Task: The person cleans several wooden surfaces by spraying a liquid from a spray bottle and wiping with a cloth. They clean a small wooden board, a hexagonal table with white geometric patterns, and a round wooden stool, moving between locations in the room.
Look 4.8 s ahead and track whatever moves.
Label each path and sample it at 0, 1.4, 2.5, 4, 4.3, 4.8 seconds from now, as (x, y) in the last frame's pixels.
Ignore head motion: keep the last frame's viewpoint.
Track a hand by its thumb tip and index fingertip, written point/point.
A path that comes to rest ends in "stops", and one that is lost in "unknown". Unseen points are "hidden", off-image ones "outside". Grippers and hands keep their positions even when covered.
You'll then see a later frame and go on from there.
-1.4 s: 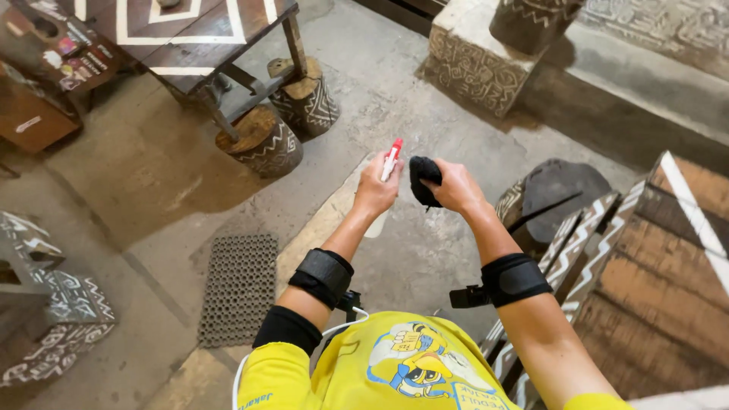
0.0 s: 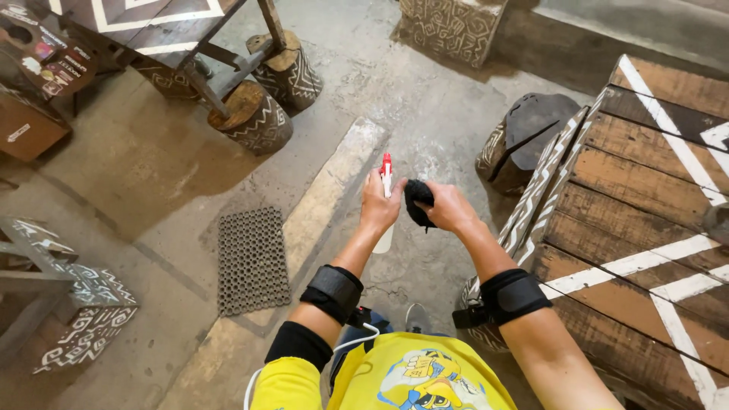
white spray bottle with red nozzle: (385, 198) (434, 282) (606, 250) (602, 254) (606, 252) (612, 243)
black cloth: (418, 203) (484, 287) (610, 285) (620, 272) (620, 266) (677, 253)
left hand: (404, 179)/(386, 173) (463, 268)/(460, 252) (656, 247)/(616, 214) (652, 250)/(617, 219) (658, 252)/(622, 215) (658, 228)/(633, 202)
right hand: (420, 202)/(421, 189) (484, 263)/(491, 252) (608, 280)/(657, 257) (609, 291)/(646, 260) (622, 289)/(647, 257) (647, 262)/(692, 233)

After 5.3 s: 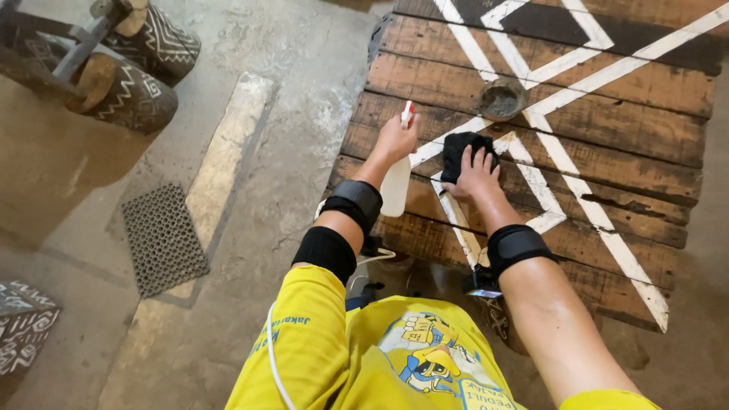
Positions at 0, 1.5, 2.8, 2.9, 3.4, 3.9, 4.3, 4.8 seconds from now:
white spray bottle with red nozzle: (400, 162) (407, 163) (371, 214) (364, 218) (325, 245) (316, 218) (335, 173) (354, 131)
black cloth: (467, 157) (465, 158) (457, 165) (454, 172) (421, 200) (397, 200) (397, 166) (406, 134)
left hand: (422, 113)/(412, 124) (426, 125)/(416, 124) (401, 176)/(387, 184) (394, 183)/(381, 188) (353, 224)/(346, 217) (337, 198)/(329, 196) (350, 147)/(344, 146) (365, 106)/(358, 107)
right hand: (440, 186)/(471, 144) (438, 185)/(467, 146) (457, 182)/(459, 155) (454, 191)/(455, 161) (418, 223)/(423, 195) (399, 204)/(413, 190) (406, 158)/(408, 147) (407, 132)/(410, 118)

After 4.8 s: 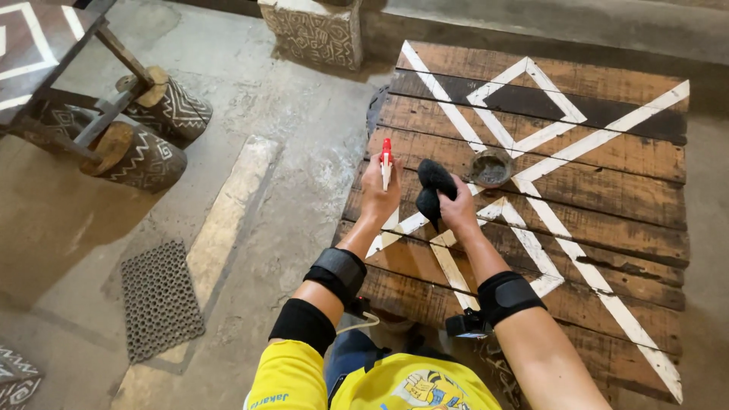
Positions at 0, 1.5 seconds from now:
white spray bottle with red nozzle: (387, 184) (382, 109)
black cloth: (434, 189) (430, 111)
left hand: (399, 161)/(392, 163) (388, 95)/(386, 88)
right hand: (435, 187)/(438, 175) (412, 131)/(425, 103)

